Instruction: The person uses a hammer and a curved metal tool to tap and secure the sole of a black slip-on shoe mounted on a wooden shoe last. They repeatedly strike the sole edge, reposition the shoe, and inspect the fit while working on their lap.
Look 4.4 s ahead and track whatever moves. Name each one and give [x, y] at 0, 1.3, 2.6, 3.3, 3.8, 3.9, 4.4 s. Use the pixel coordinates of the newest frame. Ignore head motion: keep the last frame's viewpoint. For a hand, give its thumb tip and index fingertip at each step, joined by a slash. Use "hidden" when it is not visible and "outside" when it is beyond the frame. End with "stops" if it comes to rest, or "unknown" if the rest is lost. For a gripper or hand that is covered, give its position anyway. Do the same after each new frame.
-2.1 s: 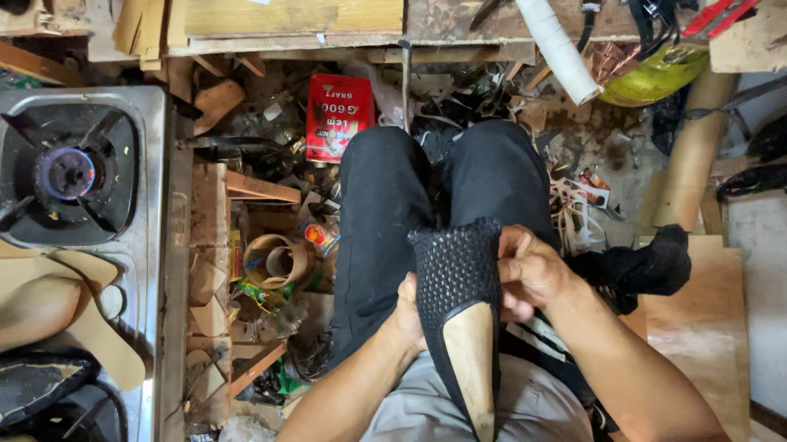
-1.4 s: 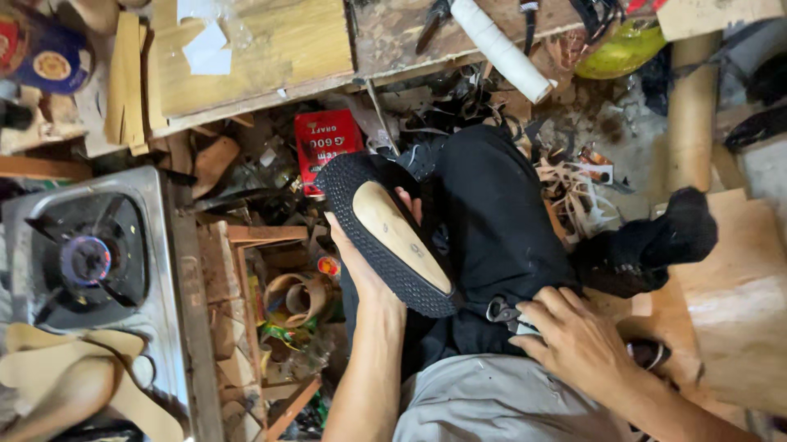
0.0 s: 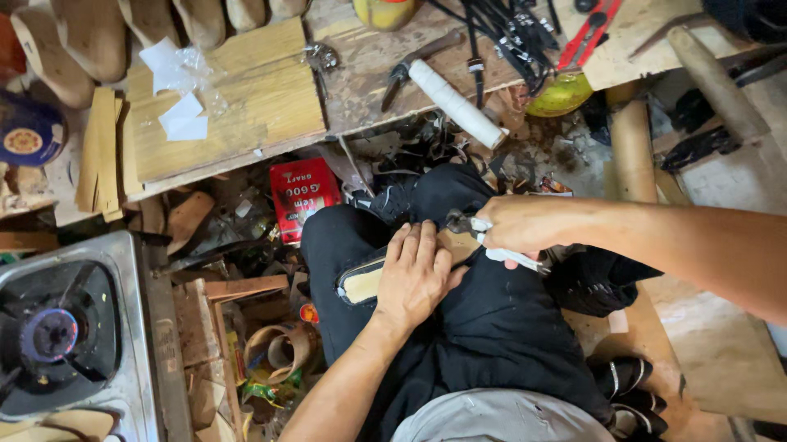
black knit slip-on shoe on wooden last: [406, 263] [408, 263] [416, 219] [417, 247] [424, 259] [424, 258] [405, 242]
metal lasting pincers with white-wrapped handles: [484, 233] [499, 240] [470, 288] [446, 317] [463, 332] [461, 328] [413, 303]
left hand: [462, 269]/[438, 246] [464, 273]/[443, 243] [376, 274]/[355, 248] [396, 315]/[390, 311] [410, 329]/[406, 326] [407, 330]/[405, 323] [376, 301]/[362, 295]
right hand: [488, 246]/[496, 254] [482, 247]/[484, 258] [462, 293]/[461, 306] [450, 327]/[440, 317] [465, 345]/[460, 328] [461, 343]/[454, 317] [410, 305]/[403, 280]

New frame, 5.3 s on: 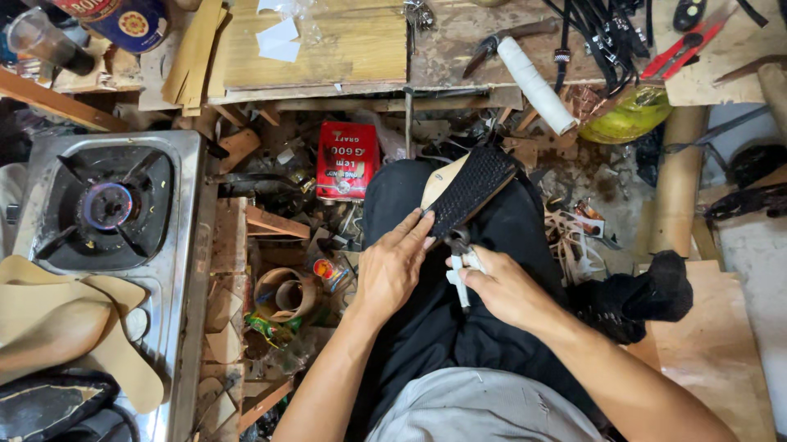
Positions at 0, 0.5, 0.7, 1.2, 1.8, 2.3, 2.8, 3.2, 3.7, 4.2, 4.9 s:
black knit slip-on shoe on wooden last: [465, 194] [459, 192] [460, 191] [453, 191] [453, 193] [471, 233] [463, 221] [438, 234] [424, 228] [499, 278] [470, 253]
metal lasting pincers with white-wrapped handles: [462, 262] [460, 245] [453, 238] [447, 231] [432, 232] [558, 235] [543, 281] [542, 279] [528, 322] [521, 310] [504, 278]
left hand: [428, 244]/[431, 215] [421, 228]/[420, 207] [426, 222]/[419, 209] [410, 225]/[411, 203] [409, 228]/[408, 197] [410, 251]/[420, 219] [401, 215]/[416, 196] [387, 204]/[395, 208] [374, 193]/[397, 191] [428, 278]/[420, 282] [474, 290]/[465, 196]
right hand: [465, 272]/[455, 257] [463, 259]/[464, 250] [466, 256]/[469, 251] [451, 242]/[457, 240] [446, 246]/[455, 246] [558, 205]/[544, 214] [512, 282]/[538, 253] [512, 294]/[527, 260] [518, 347]/[517, 293] [488, 329]/[510, 243] [477, 285]/[472, 213]

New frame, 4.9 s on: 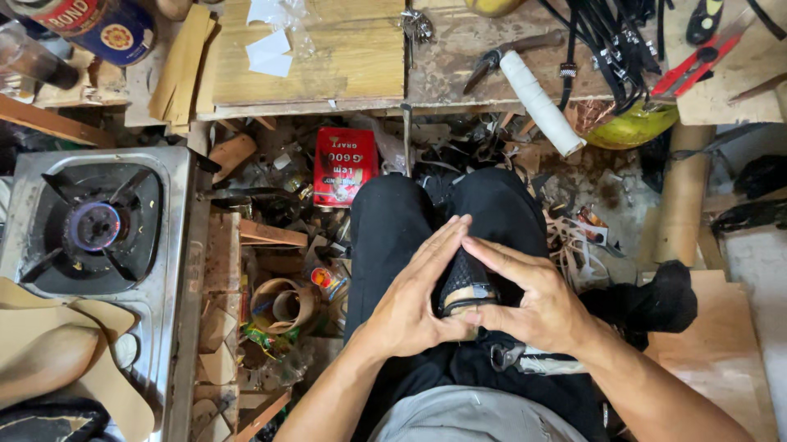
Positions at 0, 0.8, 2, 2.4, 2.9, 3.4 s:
black knit slip-on shoe on wooden last: [467, 285] [463, 282] [425, 241] [435, 245] [429, 245] [414, 238]
left hand: [472, 324]/[463, 228] [469, 295]/[466, 232] [394, 222]/[416, 219] [397, 230]/[409, 228] [392, 233]/[408, 223] [367, 222]/[391, 210]
right hand: [475, 317]/[470, 242] [471, 290]/[468, 241] [496, 301]/[496, 265] [467, 315]/[480, 260] [468, 292]/[487, 261] [460, 306]/[478, 238]

